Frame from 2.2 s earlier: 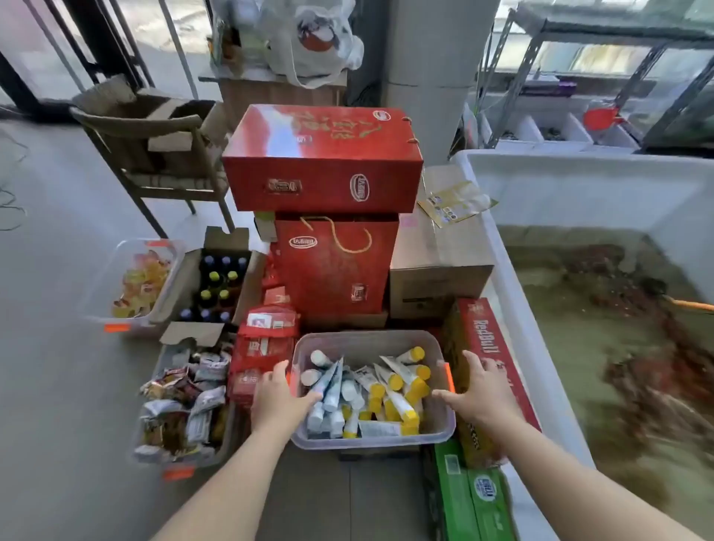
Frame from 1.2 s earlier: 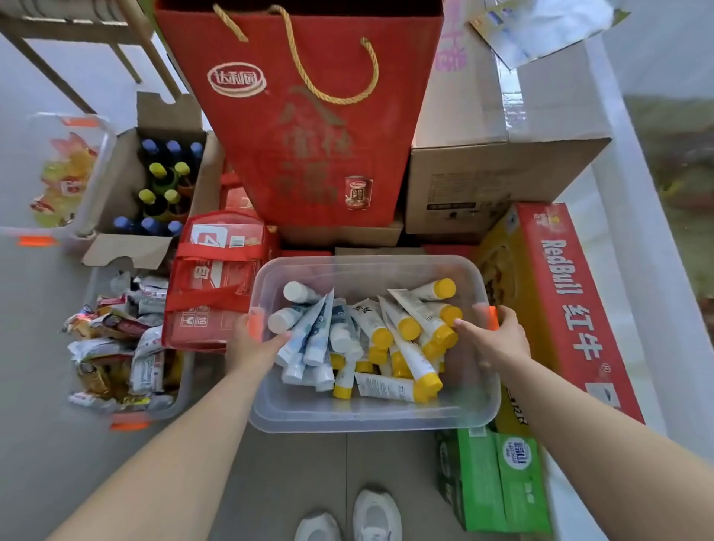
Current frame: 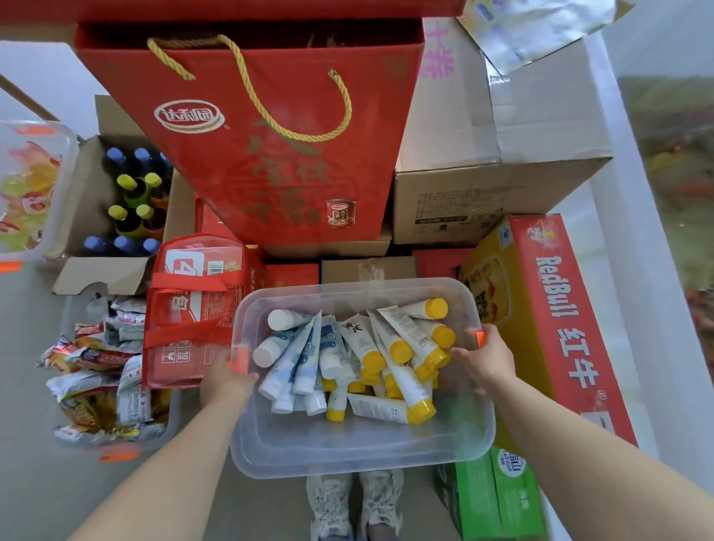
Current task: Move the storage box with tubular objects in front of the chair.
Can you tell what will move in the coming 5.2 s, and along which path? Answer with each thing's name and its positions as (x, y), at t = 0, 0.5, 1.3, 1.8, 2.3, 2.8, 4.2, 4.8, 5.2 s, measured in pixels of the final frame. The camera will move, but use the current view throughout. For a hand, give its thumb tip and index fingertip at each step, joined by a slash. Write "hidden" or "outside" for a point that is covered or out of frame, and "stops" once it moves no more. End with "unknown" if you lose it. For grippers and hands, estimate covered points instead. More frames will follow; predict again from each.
clear plastic storage box with orange latches: (363, 377) (363, 376) outside outside outside outside hidden hidden hidden
left hand: (258, 374)/(236, 355) (250, 376)/(238, 360) (186, 461)/(182, 421) outside outside outside unknown
right hand: (447, 347)/(472, 330) (457, 351)/(470, 337) outside outside outside unknown

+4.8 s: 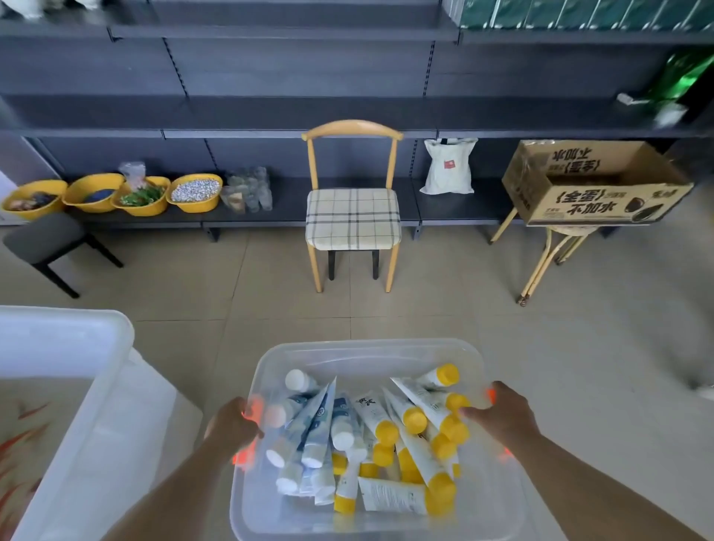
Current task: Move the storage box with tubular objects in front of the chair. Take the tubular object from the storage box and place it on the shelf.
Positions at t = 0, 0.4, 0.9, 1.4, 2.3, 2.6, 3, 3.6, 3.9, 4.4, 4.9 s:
clear plastic storage box with orange latches: (374, 442) (382, 334) (372, 259) (337, 194) (343, 132) (342, 126) (343, 129) (349, 142) (349, 141) (349, 125) (349, 125)
white tube with yellow cap: (376, 417) (376, 417) (376, 417) (376, 417) (376, 417) (376, 417) (376, 417) (376, 417) (376, 417) (376, 417) (358, 196)
white tube with yellow cap: (430, 408) (430, 408) (430, 408) (430, 408) (430, 408) (430, 408) (430, 408) (430, 408) (430, 408) (430, 408) (379, 182)
left hand: (260, 435)/(247, 409) (283, 356)/(275, 343) (291, 296)/(283, 283) (281, 223)/(264, 219) (299, 169)/(284, 173) (301, 162)/(288, 165) (305, 164)/(294, 165) (308, 177)/(300, 177) (308, 177)/(300, 176) (343, 171)/(342, 169) (363, 184)/(362, 189)
right hand: (457, 408)/(481, 400) (450, 326)/(472, 319) (439, 276)/(455, 268) (403, 224)/(420, 219) (391, 166)/(406, 165) (389, 160)/(403, 159) (386, 161)/(400, 161) (388, 170)/(401, 170) (387, 170)/(403, 170) (371, 167)/(374, 162) (365, 177)/(361, 174)

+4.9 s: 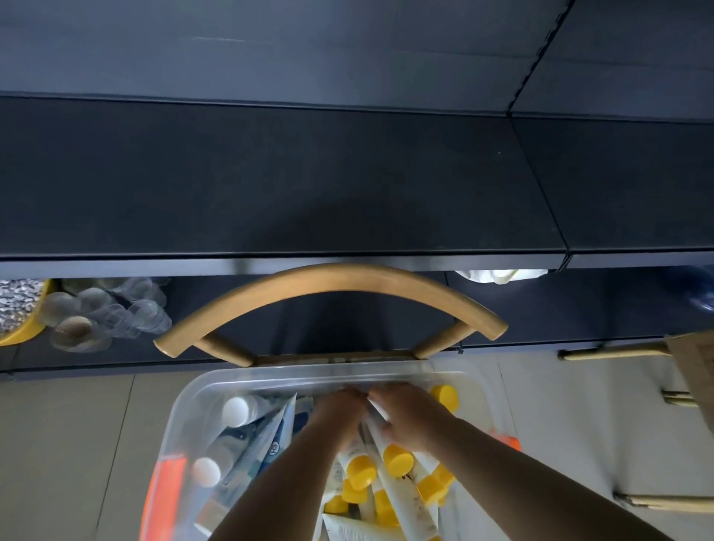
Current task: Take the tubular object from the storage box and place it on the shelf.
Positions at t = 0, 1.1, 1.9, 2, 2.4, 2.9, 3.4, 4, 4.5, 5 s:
white tube with yellow cap: (355, 452) (375, 459) (342, 390) (346, 349) outside outside outside outside outside outside
white tube with yellow cap: (418, 452) (452, 480) (470, 373) (485, 320) outside outside outside outside outside outside
left hand: (368, 405)/(364, 404) (333, 431)/(355, 419) (304, 401)/(330, 395) (296, 337)/(323, 329) unknown
right hand: (376, 419)/(363, 394) (444, 429)/(427, 442) (571, 395)/(555, 387) (660, 317)/(627, 296) unknown

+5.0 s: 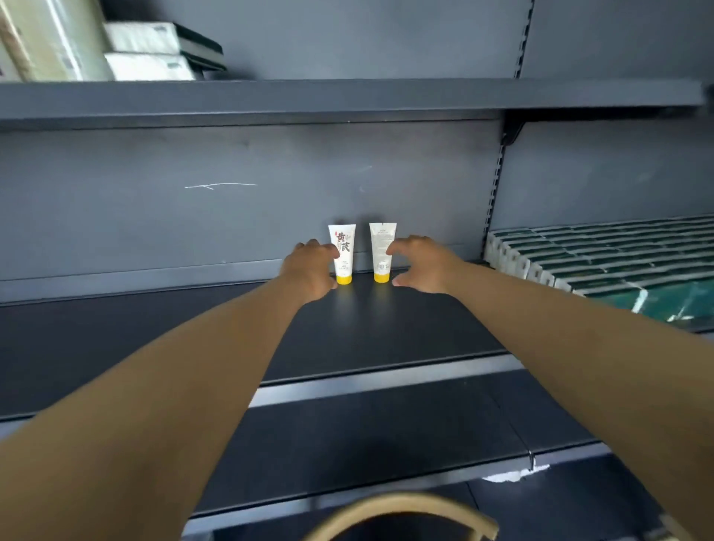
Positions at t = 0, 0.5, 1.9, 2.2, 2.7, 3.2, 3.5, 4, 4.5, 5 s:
white tube with yellow cap: hidden outside outside outside outside outside outside outside (241, 325) (258, 255)
white tube with yellow cap: outside outside outside outside outside outside outside outside (320, 319) (300, 245)
left hand: (334, 278)/(335, 248) (337, 529)/(335, 472) outside outside outside outside outside (291, 533)/(294, 520) (254, 300)/(257, 291) (260, 245)/(260, 237)
right hand: (393, 280)/(387, 249) (420, 500)/(409, 449) outside outside outside outside outside (420, 529)/(421, 526) (337, 289)/(345, 288) (310, 231)/(314, 232)

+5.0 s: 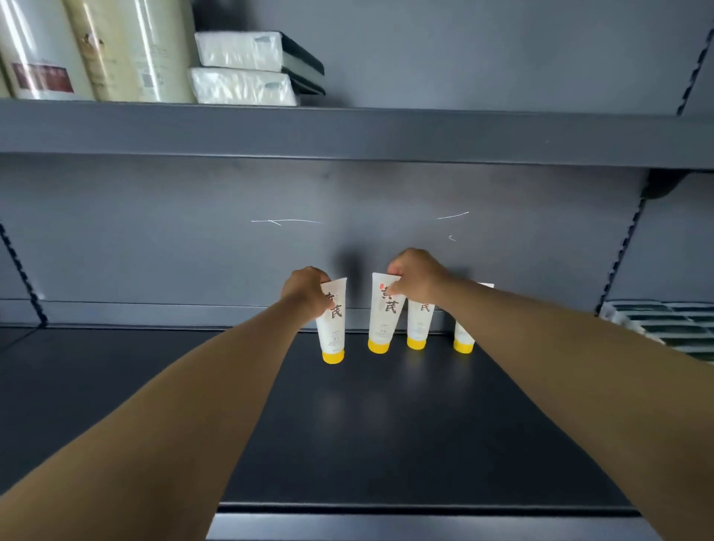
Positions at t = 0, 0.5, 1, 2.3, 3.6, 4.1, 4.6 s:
left hand: (331, 301)/(330, 290) (336, 292)/(337, 285) (337, 292)/(336, 282) outside outside outside outside
right hand: (393, 290)/(398, 291) (383, 293)/(379, 293) (377, 293)/(379, 286) outside outside outside outside

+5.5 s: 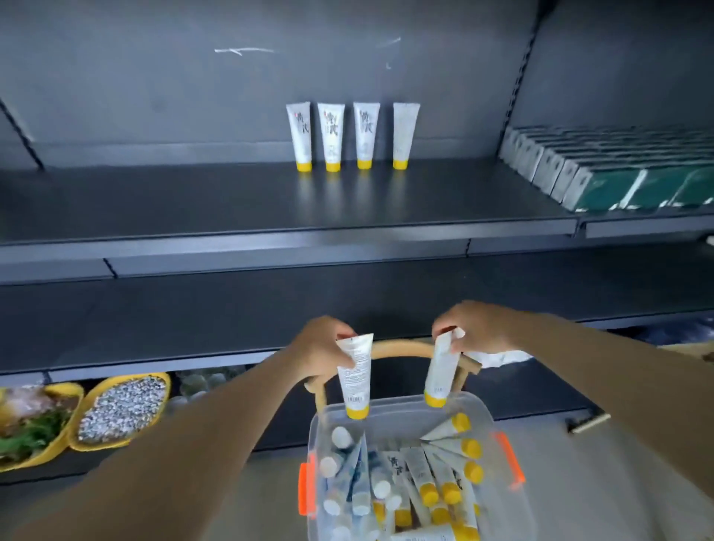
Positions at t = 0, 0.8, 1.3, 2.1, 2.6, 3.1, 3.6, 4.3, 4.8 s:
white tube with yellow cap: (356, 376) (270, 124) (276, 127) (277, 134) (276, 135) (274, 126) (274, 126) hidden hidden
white tube with yellow cap: (443, 368) (407, 161) (410, 163) (408, 172) (407, 175) (403, 165) (398, 158) (398, 158) hidden
left hand: (350, 366)/(354, 357) (268, 121)/(265, 110) (274, 122)/(268, 109) (273, 125)/(270, 115) (270, 122)/(268, 106) (265, 104)/(262, 85) (269, 169)/(272, 146) (354, 459)/(358, 439) (387, 466)/(386, 445)
right hand: (454, 345)/(443, 348) (405, 118)/(403, 114) (403, 122)/(400, 115) (399, 123)/(396, 118) (398, 122)/(395, 116) (396, 108)/(392, 96) (412, 168)/(407, 149) (442, 433)/(433, 413) (428, 451)/(417, 433)

